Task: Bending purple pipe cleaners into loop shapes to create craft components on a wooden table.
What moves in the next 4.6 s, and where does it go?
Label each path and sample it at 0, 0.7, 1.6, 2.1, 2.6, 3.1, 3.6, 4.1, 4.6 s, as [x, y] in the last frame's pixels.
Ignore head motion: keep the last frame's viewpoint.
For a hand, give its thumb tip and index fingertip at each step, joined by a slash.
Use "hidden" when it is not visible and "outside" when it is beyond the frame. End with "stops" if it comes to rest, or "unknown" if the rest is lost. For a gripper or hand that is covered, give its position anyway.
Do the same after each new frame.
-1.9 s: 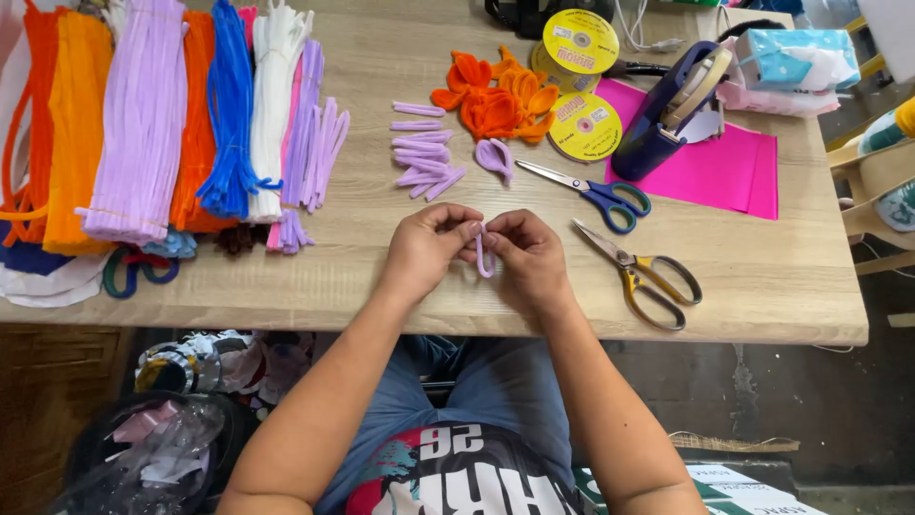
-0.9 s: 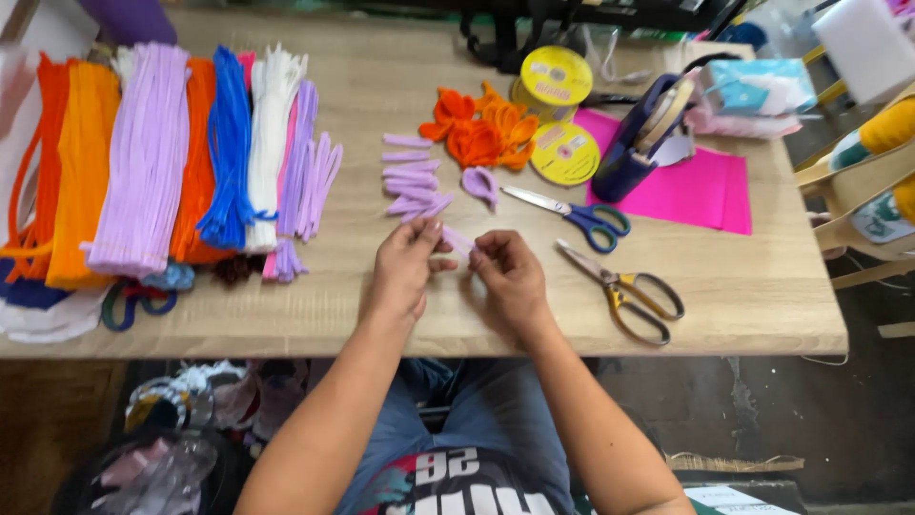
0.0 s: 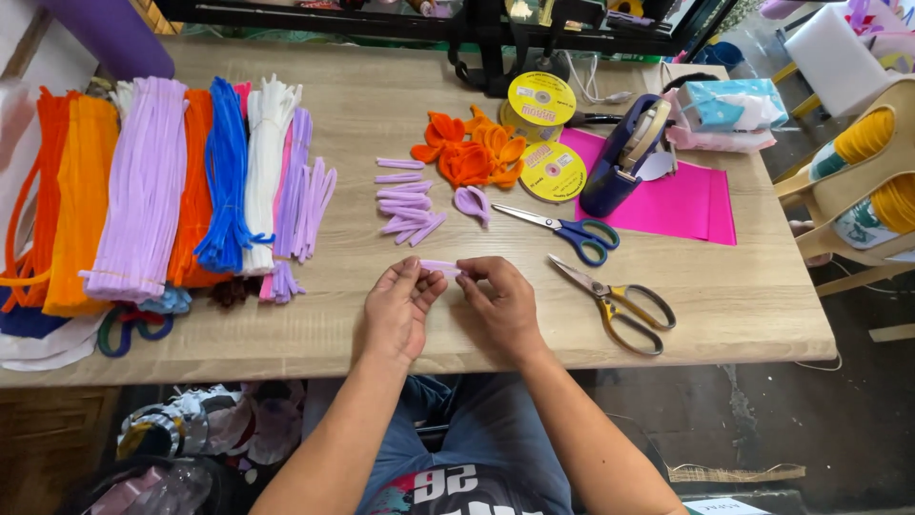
short purple pipe cleaner: hidden hidden hidden [337, 199] [443, 258] [475, 281] [484, 292] [459, 291] [464, 276]
left hand: [414, 263]/[417, 264] [414, 262]/[415, 261] [353, 174]/[352, 166] [318, 208]/[316, 208] [431, 267]/[430, 262] [458, 303]/[456, 296] [470, 322]/[464, 324] [432, 322]/[434, 316] [415, 303]/[414, 295]
right hand: [459, 279]/[462, 263] [463, 272]/[462, 263] [467, 271]/[466, 249] [465, 271]/[463, 255] [468, 271]/[465, 256] [494, 261]/[494, 257] [503, 259]/[505, 254] [495, 257]/[498, 254] [512, 257]/[514, 250]

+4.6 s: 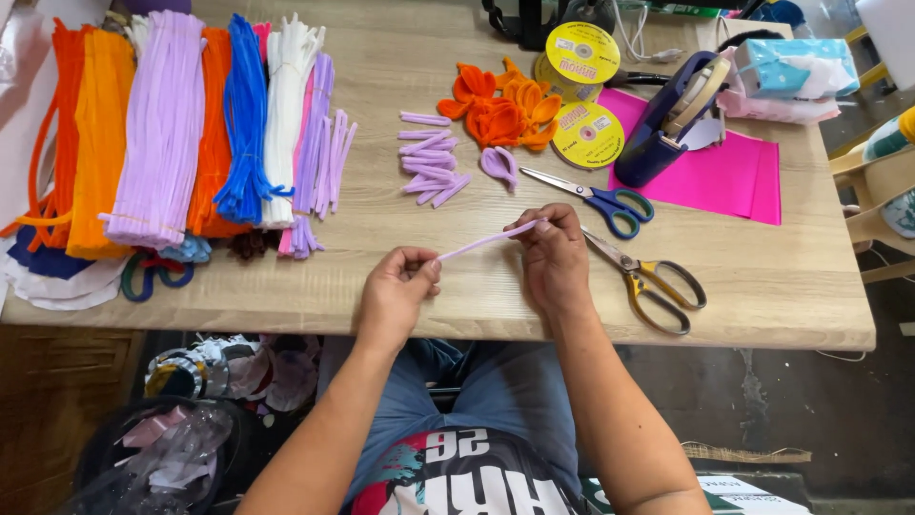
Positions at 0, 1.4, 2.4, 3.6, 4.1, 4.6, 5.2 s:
short purple pipe cleaner: [488, 240] [494, 268] [468, 228] [416, 140] hidden hidden hidden
short purple pipe cleaner: hidden hidden hidden hidden [344, 150] [365, 141] [499, 252]
left hand: [436, 265]/[435, 257] [486, 248]/[486, 239] [443, 217]/[442, 214] [397, 143]/[392, 140] [351, 173]/[337, 164] [354, 163]/[344, 162] [489, 270]/[486, 258]
right hand: [540, 223]/[542, 216] [491, 250]/[501, 240] [486, 244]/[496, 230] [492, 241]/[503, 210] [498, 241]/[499, 219] [495, 240]/[495, 224] [524, 227]/[523, 230]

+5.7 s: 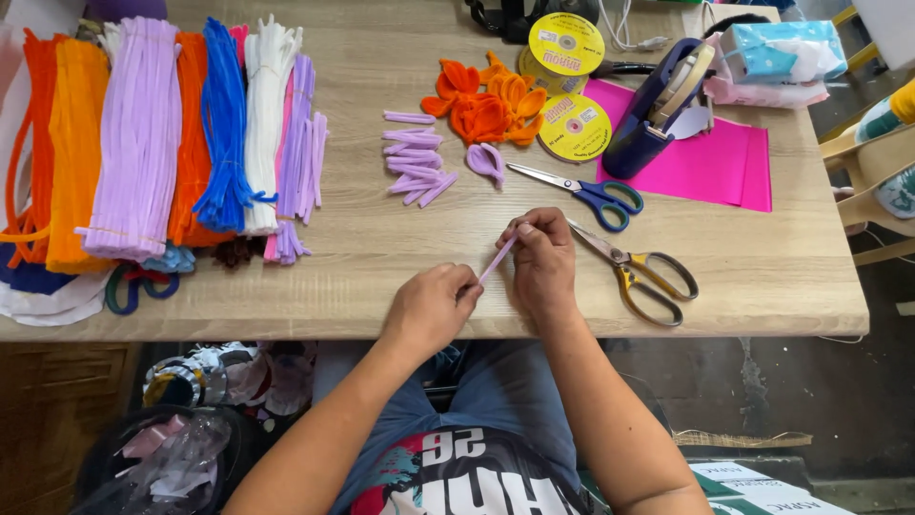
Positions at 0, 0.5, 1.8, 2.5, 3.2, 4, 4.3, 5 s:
short purple pipe cleaner: [496, 260] [485, 246] [469, 231] [460, 226] [455, 231] hidden hidden hidden
short purple pipe cleaner: hidden hidden hidden hidden hidden hidden [321, 150] [432, 195]
left hand: [480, 290]/[473, 288] [441, 272]/[439, 270] [451, 215]/[451, 209] [437, 215]/[435, 218] [430, 221]/[429, 222] [327, 165]/[317, 157] [320, 174]/[308, 170] [424, 226]/[428, 219]
right hand: [523, 225]/[526, 220] [537, 216]/[542, 211] [475, 245]/[483, 229] [474, 244]/[484, 226] [475, 241]/[478, 229] [482, 238]/[478, 222] [483, 239]/[478, 227] [483, 235]/[480, 219]

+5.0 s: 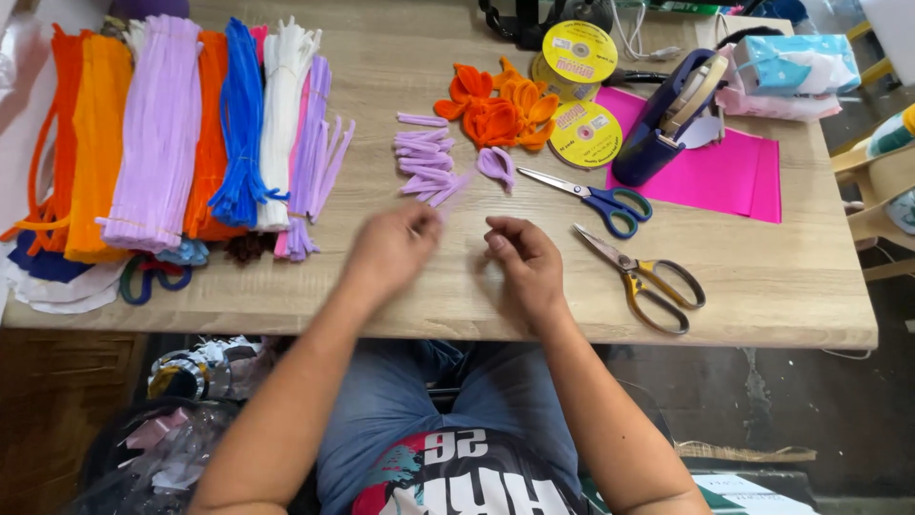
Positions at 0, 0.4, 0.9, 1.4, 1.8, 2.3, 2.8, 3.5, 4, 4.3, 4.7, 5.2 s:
short purple pipe cleaner: [443, 196] [495, 253] [498, 257] [487, 242] [477, 235] [484, 271] [494, 268] [482, 234] [475, 226] stops
left hand: [435, 226]/[438, 220] [480, 278]/[481, 276] [468, 282]/[468, 281] [449, 248]/[450, 248] [431, 243]/[427, 241] [459, 240]/[460, 231] [489, 245]/[491, 238] [466, 218]/[467, 212] [456, 212]/[455, 211] [450, 215]/[449, 217] stops
right hand: [493, 237]/[490, 222] [522, 226]/[518, 222] [536, 225]/[535, 218] [531, 232]/[530, 228] [537, 220]/[538, 219] [513, 230]/[517, 224] [495, 242]/[504, 235] [488, 245]/[498, 230] [487, 246]/[498, 225] [487, 244]/[496, 227] stops

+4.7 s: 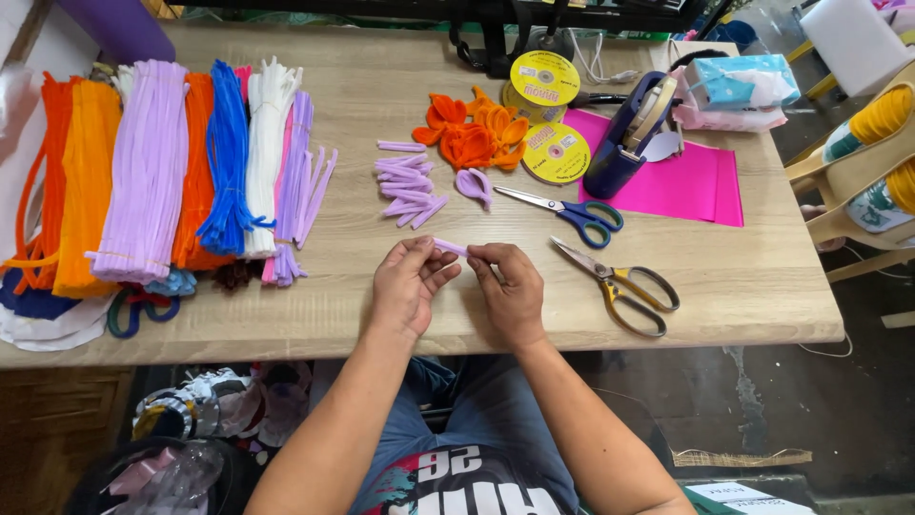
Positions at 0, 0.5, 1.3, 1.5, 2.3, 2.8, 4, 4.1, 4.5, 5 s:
short purple pipe cleaner: [449, 248] [450, 249] [392, 175] [401, 173] hidden hidden hidden hidden hidden hidden
short purple pipe cleaner: hidden hidden hidden hidden [340, 189] [329, 178] [477, 280] [478, 279] [468, 272] [485, 283]
left hand: [431, 241]/[430, 244] [430, 239]/[427, 243] [368, 171]/[365, 171] [385, 168]/[381, 167] [316, 212]/[313, 209] [313, 205]/[311, 197] [469, 301]/[461, 314] [468, 304]/[462, 317] [433, 293]/[446, 302] [456, 317]/[470, 329]
right hand: [470, 255]/[471, 246] [467, 257]/[468, 247] [483, 246]/[479, 237] [485, 248]/[479, 239] [483, 253]/[476, 243] [478, 254]/[472, 246] [495, 255]/[495, 250] [499, 256]/[502, 250] [515, 248]/[520, 246] [523, 242]/[522, 242]

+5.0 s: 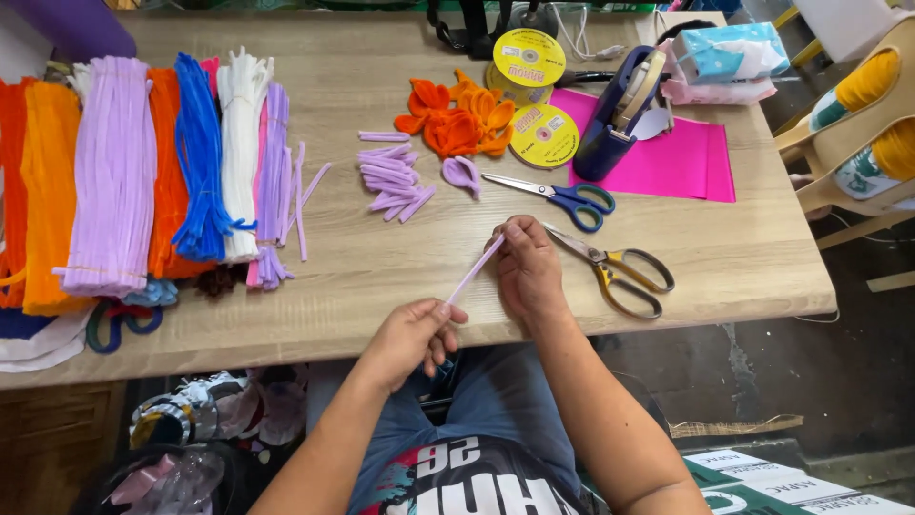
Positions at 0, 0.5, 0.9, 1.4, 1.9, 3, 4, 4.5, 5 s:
short purple pipe cleaner: [475, 270] [496, 272] [502, 252] [484, 257] [466, 292] [442, 247] [435, 251] [379, 184] hidden
left hand: [447, 306]/[462, 318] [487, 324]/[501, 326] [414, 278]/[424, 275] [441, 281]/[442, 273] [445, 264]/[442, 255] [419, 234]/[420, 230] [413, 246]/[415, 242] [356, 179]/[355, 177] [311, 198]/[301, 190]
right hand: [512, 226]/[511, 226] [518, 221]/[515, 222] [530, 221]/[525, 222] [528, 219]/[522, 220] [468, 256]/[472, 245] [457, 259]/[463, 242] [454, 262]/[455, 250] [449, 261]/[453, 227] [450, 260]/[448, 239]

